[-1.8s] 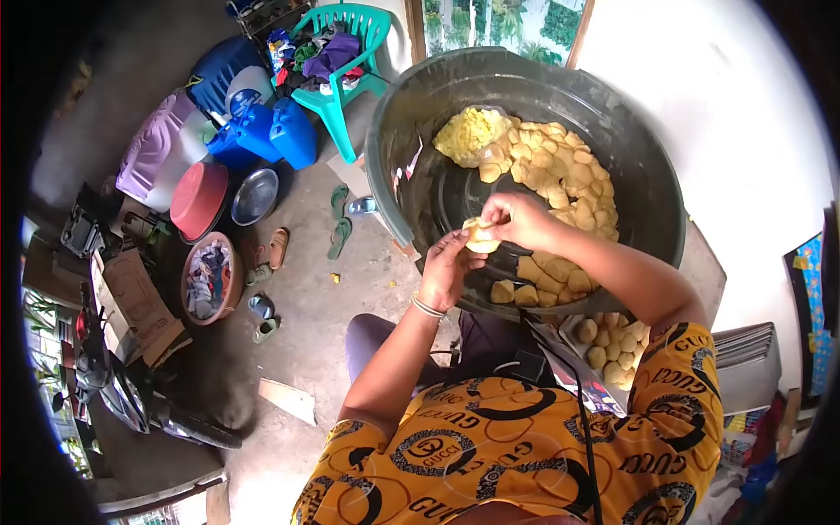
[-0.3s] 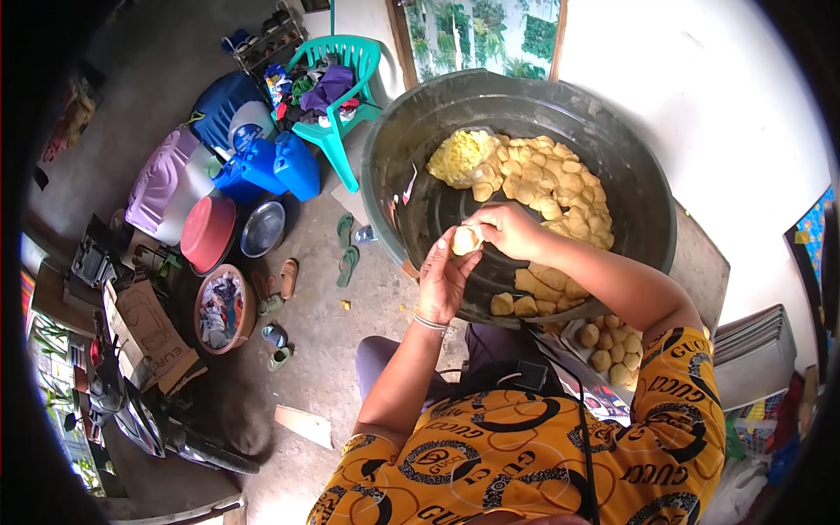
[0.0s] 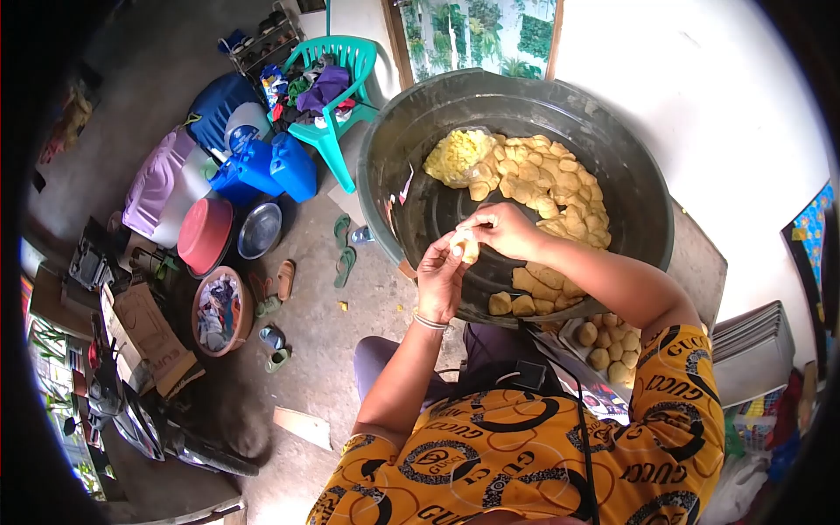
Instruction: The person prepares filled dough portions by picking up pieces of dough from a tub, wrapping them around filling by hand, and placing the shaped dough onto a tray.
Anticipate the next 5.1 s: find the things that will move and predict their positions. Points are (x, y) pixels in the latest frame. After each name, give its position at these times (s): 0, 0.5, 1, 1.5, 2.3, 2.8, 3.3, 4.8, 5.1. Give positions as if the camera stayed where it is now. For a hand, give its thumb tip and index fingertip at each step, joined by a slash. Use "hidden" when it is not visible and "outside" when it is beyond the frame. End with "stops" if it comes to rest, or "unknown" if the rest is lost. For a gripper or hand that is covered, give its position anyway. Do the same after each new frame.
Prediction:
pale yellow dough piece: (465, 247) (464, 243) (466, 247) (478, 227) (712, 326) (694, 360) hidden hidden hidden
left hand: (456, 249)/(455, 234) (460, 250)/(456, 239) (458, 250)/(459, 241) (443, 239)/(463, 242) (459, 245)/(471, 248) (458, 248)/(470, 250) (455, 251)/(466, 252) (417, 249)/(434, 255) (420, 247)/(438, 253)
right hand: (469, 234)/(458, 222) (468, 243)/(459, 231) (465, 240)/(464, 235) (488, 233)/(471, 219) (717, 327)/(719, 319) (699, 353)/(701, 354) (729, 316)/(738, 327) (460, 288)/(462, 286) (458, 215)/(455, 212)

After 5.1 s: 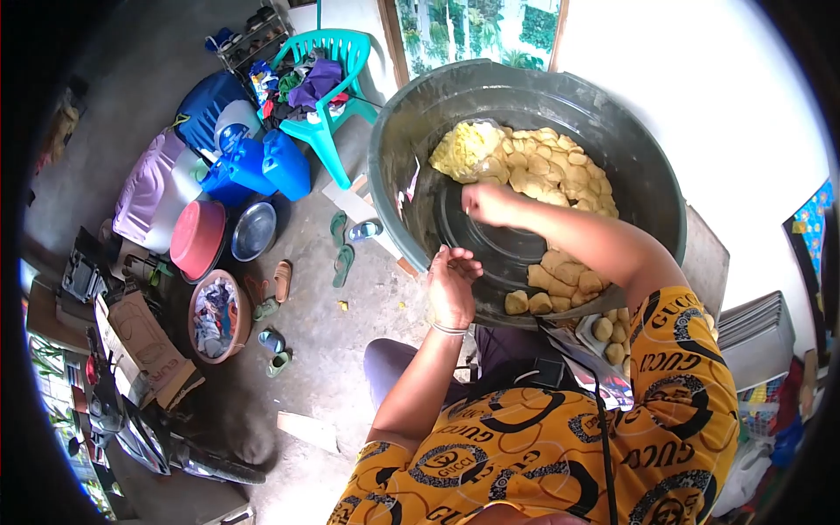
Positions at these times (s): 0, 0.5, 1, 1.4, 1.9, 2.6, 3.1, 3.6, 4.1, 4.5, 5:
pale yellow dough piece: hidden hidden hidden hidden hidden hidden hidden hidden (550, 227) (535, 244) (499, 215)
pale yellow dough piece: hidden hidden hidden hidden hidden hidden hidden hidden (537, 212) (530, 241) (536, 253)
small bit of yellow filling: hidden hidden hidden hidden hidden (508, 153) (569, 158) (591, 157) (550, 184) (535, 198) (540, 156)
left hand: (439, 248)/(459, 254) (443, 250)/(460, 256) (448, 249)/(463, 256) (449, 249)/(464, 255) (451, 248)/(464, 255) (454, 247)/(467, 253) (565, 267)/(560, 256) (602, 287)/(592, 274) (546, 229)/(549, 218) (529, 243)/(529, 231) (501, 230)/(497, 202)
right hand: (474, 212)/(470, 210) (475, 141)/(471, 137) (477, 155)/(474, 147) (476, 153)/(473, 146) (477, 150)/(470, 144) (509, 156)/(503, 149) (569, 164)/(565, 159) (593, 163)/(588, 158) (559, 182)/(545, 181) (540, 204)/(531, 201) (547, 158)/(538, 157)

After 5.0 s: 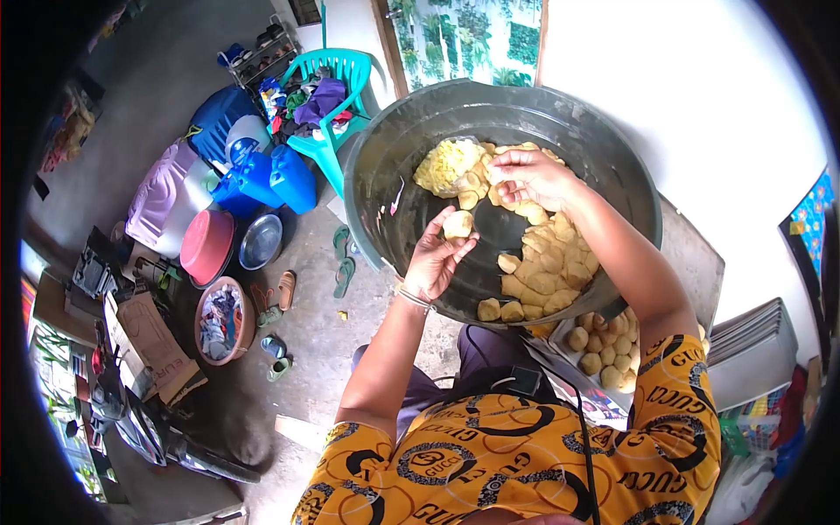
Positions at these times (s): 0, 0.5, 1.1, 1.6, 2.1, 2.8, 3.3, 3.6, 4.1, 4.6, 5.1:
pale yellow dough piece: (457, 224) (445, 237) (455, 235) (458, 230) (452, 226) (477, 207) (604, 193) (692, 213) (721, 317) (695, 332) hidden
small bit of yellow filling: (492, 168) (457, 225) hidden hidden hidden hidden hidden hidden hidden hidden hidden
left hand: (458, 239)/(456, 213) (445, 233)/(453, 232) (444, 231)/(455, 230) (449, 235)/(459, 230) (439, 226)/(453, 218) (460, 203)/(474, 196) (599, 179)/(602, 165) (559, 208)/(575, 202) (485, 233)/(497, 227) (455, 261)/(456, 257) (447, 260)/(450, 259)
right hand: (498, 169)/(491, 169) (466, 226)/(460, 225) (466, 225)/(459, 222) (464, 226)/(464, 206) (460, 236)/(444, 215) (486, 216)/(482, 210) (628, 205)/(625, 193) (702, 215)/(703, 186) (727, 316)/(725, 310) (694, 324)/(699, 328) (507, 272)/(510, 258)

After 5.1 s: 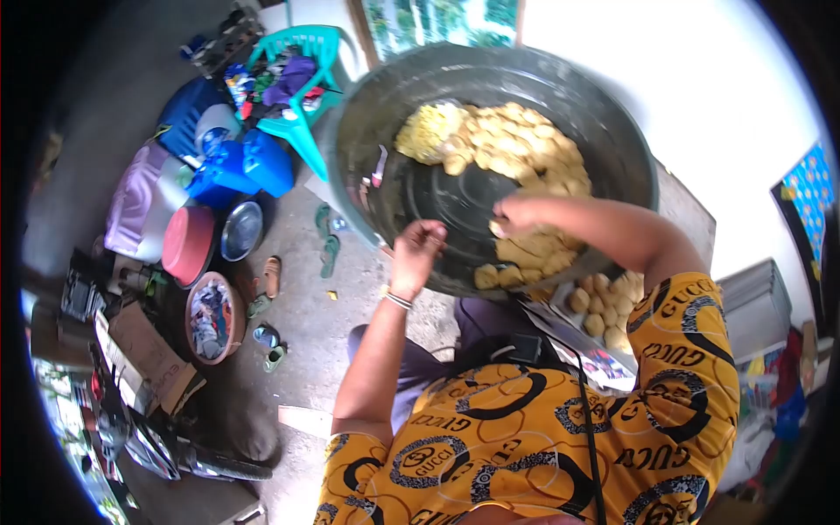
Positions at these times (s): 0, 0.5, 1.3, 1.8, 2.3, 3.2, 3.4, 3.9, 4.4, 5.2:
pale yellow dough piece: (500, 227) (432, 219) (419, 222) (425, 219) (452, 214) (436, 199) (438, 203) (449, 193) (702, 230) hidden
small bit of yellow filling: hidden hidden hidden (419, 157) (453, 204) hidden hidden hidden hidden hidden
left hand: (441, 229)/(443, 228) (433, 220)/(439, 215) (417, 222)/(424, 217) (420, 216)/(427, 213) (447, 219)/(455, 207) (426, 210)/(423, 197) (431, 213)/(428, 201) (455, 215)/(402, 189) (441, 228)/(430, 209) (441, 234)/(439, 224)
right hand: (502, 236)/(503, 221) (437, 225)/(433, 218) (426, 130)/(421, 125) (421, 158)/(418, 155) (458, 208)/(457, 200) (453, 200)/(447, 165) (454, 208)/(448, 190) (461, 184)/(446, 173) (712, 229)/(712, 217) (692, 255)/(691, 254)

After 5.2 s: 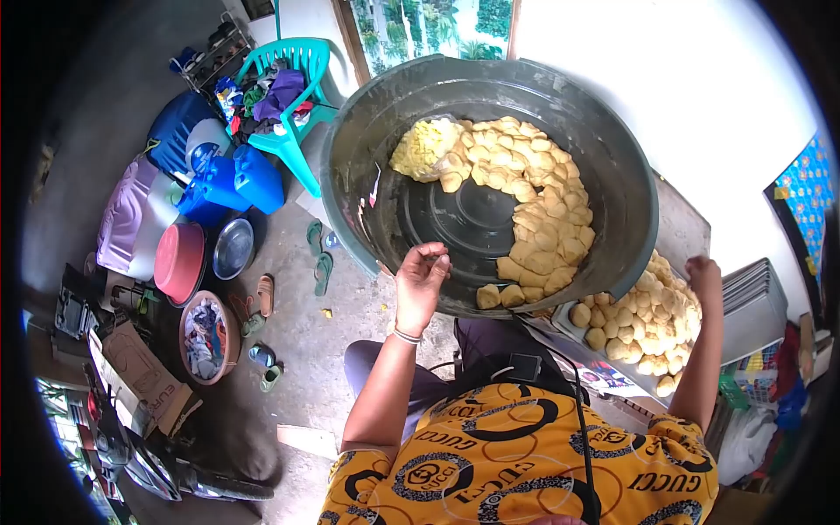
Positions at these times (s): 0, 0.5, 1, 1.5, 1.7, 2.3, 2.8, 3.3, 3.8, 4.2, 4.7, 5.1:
pale yellow dough piece: (450, 182) (450, 182) (463, 184) (451, 225) (456, 232) (423, 256) (440, 263) (435, 261) (429, 250) (455, 236) stops
small bit of yellow filling: hidden hidden hidden hidden hidden hidden hidden (438, 133) (434, 125) (458, 232) hidden hidden
left hand: (445, 258)/(443, 247) (443, 265)/(441, 261) (436, 241)/(426, 230) (452, 230)/(453, 226) (453, 234)/(458, 231) (418, 254)/(421, 245) (432, 264)/(436, 263) (427, 264)/(431, 259) (410, 254)/(418, 248) (447, 243)/(455, 230) (447, 242)/(453, 236) (432, 242)/(451, 230)
right hand: (690, 265)/(689, 263) (461, 189)/(451, 190) (463, 181)/(454, 174) (459, 212)/(449, 207) (465, 229)/(458, 226) (453, 155)/(447, 150) (433, 138)/(437, 133) (432, 132)/(432, 132) (436, 130)/(432, 128) (468, 237)/(459, 223) (462, 241)/(453, 226) (470, 235)/(465, 229)

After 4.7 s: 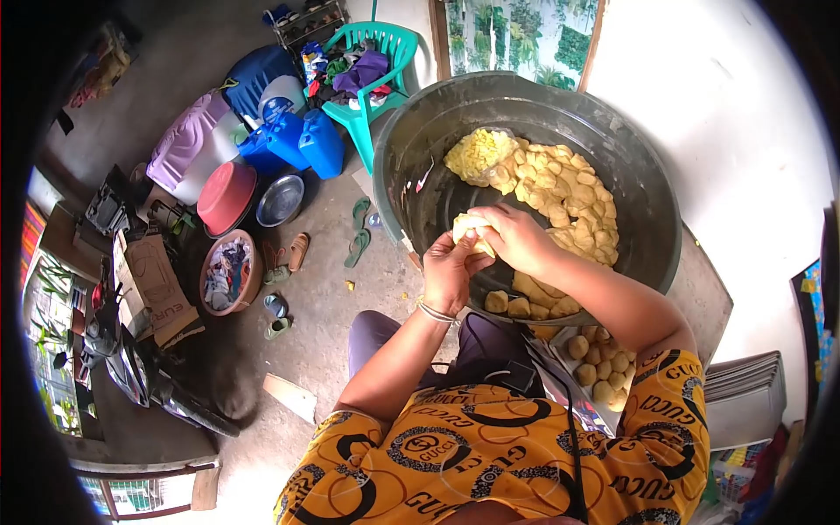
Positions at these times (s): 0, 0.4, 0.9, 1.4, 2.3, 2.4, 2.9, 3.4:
pale yellow dough piece: (472, 234) (472, 230) (458, 232) (449, 233) (466, 231) (469, 238) (535, 189) (588, 186)
left hand: (468, 232)/(475, 229) (455, 228)/(474, 223) (461, 237)/(456, 225) (448, 236)/(445, 217) (453, 236)/(456, 219) (445, 240)/(457, 224) (349, 300)/(355, 291) (361, 323)/(342, 310)
right hand: (480, 233)/(476, 219) (489, 231)/(486, 224) (474, 238)/(458, 220) (478, 235)/(471, 189) (472, 234)/(465, 221) (477, 232)/(473, 223) (547, 177)/(535, 184) (587, 182)/(587, 176)

